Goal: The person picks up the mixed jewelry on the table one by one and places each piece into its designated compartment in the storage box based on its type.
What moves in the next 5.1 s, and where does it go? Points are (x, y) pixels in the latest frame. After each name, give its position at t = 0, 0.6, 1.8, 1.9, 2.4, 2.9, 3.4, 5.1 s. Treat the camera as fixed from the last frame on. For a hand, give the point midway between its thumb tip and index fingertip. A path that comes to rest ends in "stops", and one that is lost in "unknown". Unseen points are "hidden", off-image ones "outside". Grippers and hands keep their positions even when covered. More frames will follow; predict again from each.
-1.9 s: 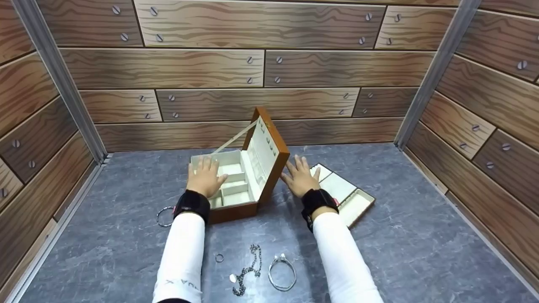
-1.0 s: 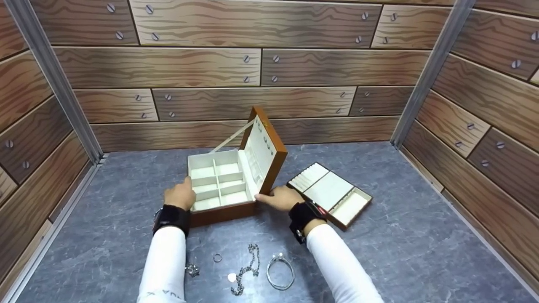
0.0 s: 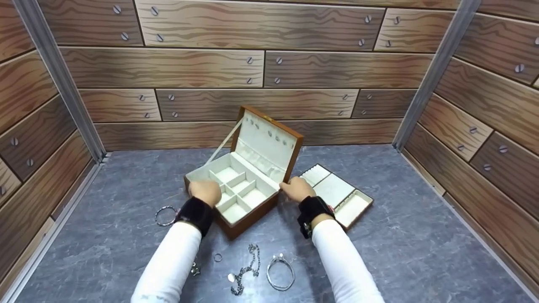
left hand: (222, 195) (209, 182) (215, 202) (215, 203) (214, 204) (233, 189) (288, 192) (316, 226)
right hand: (291, 193) (280, 201) (293, 193) (293, 194) (293, 194) (316, 203) (352, 210) (379, 212)

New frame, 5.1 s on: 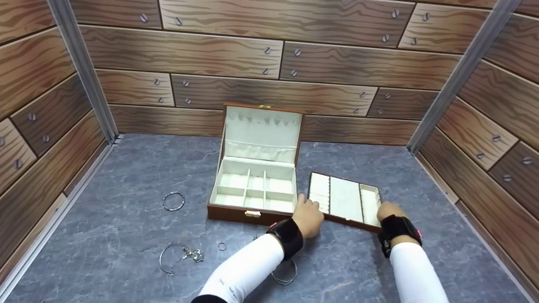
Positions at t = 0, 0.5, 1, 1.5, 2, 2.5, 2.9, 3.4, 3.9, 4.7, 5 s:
brown jewelry tray with cream lining: (345, 201) (349, 208) stops
silver chain necklace with pendant: (253, 259) (253, 259) (253, 259) (253, 259) (253, 259) (242, 259) (241, 253) (250, 218) (260, 167) (266, 150) (263, 148)
left hand: (322, 224) (328, 237) (321, 225) (237, 180) (251, 240) (255, 242) (265, 236) (273, 198) (237, 178) (221, 204) (220, 204)

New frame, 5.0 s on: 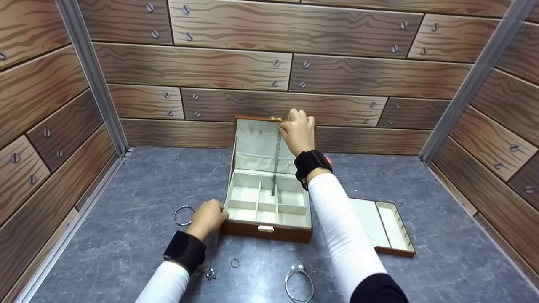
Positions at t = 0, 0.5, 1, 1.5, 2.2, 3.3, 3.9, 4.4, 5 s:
silver bangle with pearl ends: (299, 285) (299, 285) (299, 285) (299, 285) (299, 285) (295, 263) (290, 215) (291, 187) (290, 191)
left hand: (231, 218) (231, 218) (231, 218) (231, 218) (287, 266) (289, 258) (289, 214) (260, 190) (236, 206)
right hand: (288, 134) (287, 133) (290, 136) (297, 149) (318, 267) (313, 260) (309, 217) (311, 193) (309, 190)

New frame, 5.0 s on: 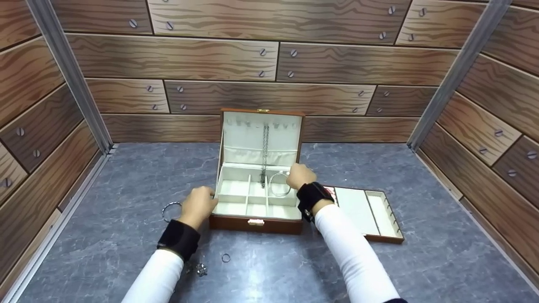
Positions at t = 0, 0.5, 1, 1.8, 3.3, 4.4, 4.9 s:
small silver ring: (226, 258) (226, 258) (226, 258) (226, 258) (231, 254) (314, 216) (327, 213)
left hand: (226, 200) (226, 203) (226, 201) (226, 248) (236, 254) (302, 242) (328, 245)
right hand: (300, 182) (299, 181) (298, 186) (248, 250) (249, 253) (323, 219) (338, 215)

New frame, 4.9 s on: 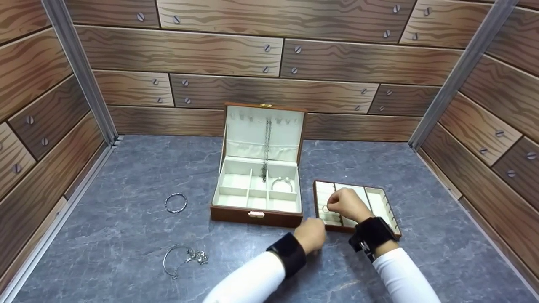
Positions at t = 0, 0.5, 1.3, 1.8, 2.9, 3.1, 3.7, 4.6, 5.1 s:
silver bangle with dangling charms: (184, 259) (184, 259) (184, 259) (184, 259) (184, 259) (184, 259) (176, 263) (188, 248) (209, 228)
right hand: (337, 210) (340, 206) (342, 209) (325, 189) (250, 193) (236, 206) (215, 248) (221, 234) (238, 216)

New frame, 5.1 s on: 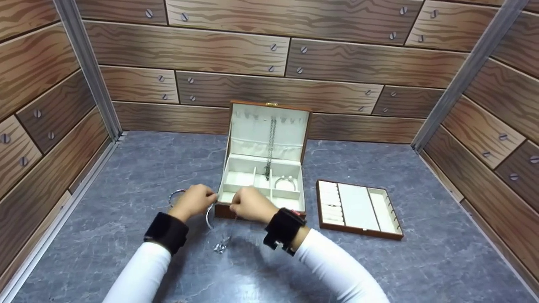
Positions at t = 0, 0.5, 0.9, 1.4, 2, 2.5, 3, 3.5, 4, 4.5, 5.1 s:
silver bangle with dangling charms: (216, 223) (236, 180) (234, 161) (235, 142) (234, 172) (235, 197) stops
thin beaded bracelet: (178, 198) (178, 198) (178, 198) (178, 198) (178, 198) (178, 198) (178, 198) (178, 198) (181, 200) (179, 210) (180, 199)
left hand: (227, 203) (228, 204) (229, 203) (229, 203) (229, 204) (228, 205) (223, 200) (181, 198) (179, 203) (181, 213) (181, 205)
right hand: (243, 213) (255, 174) (260, 157) (262, 141) (260, 169) (255, 192) (248, 193) (209, 193) unknown

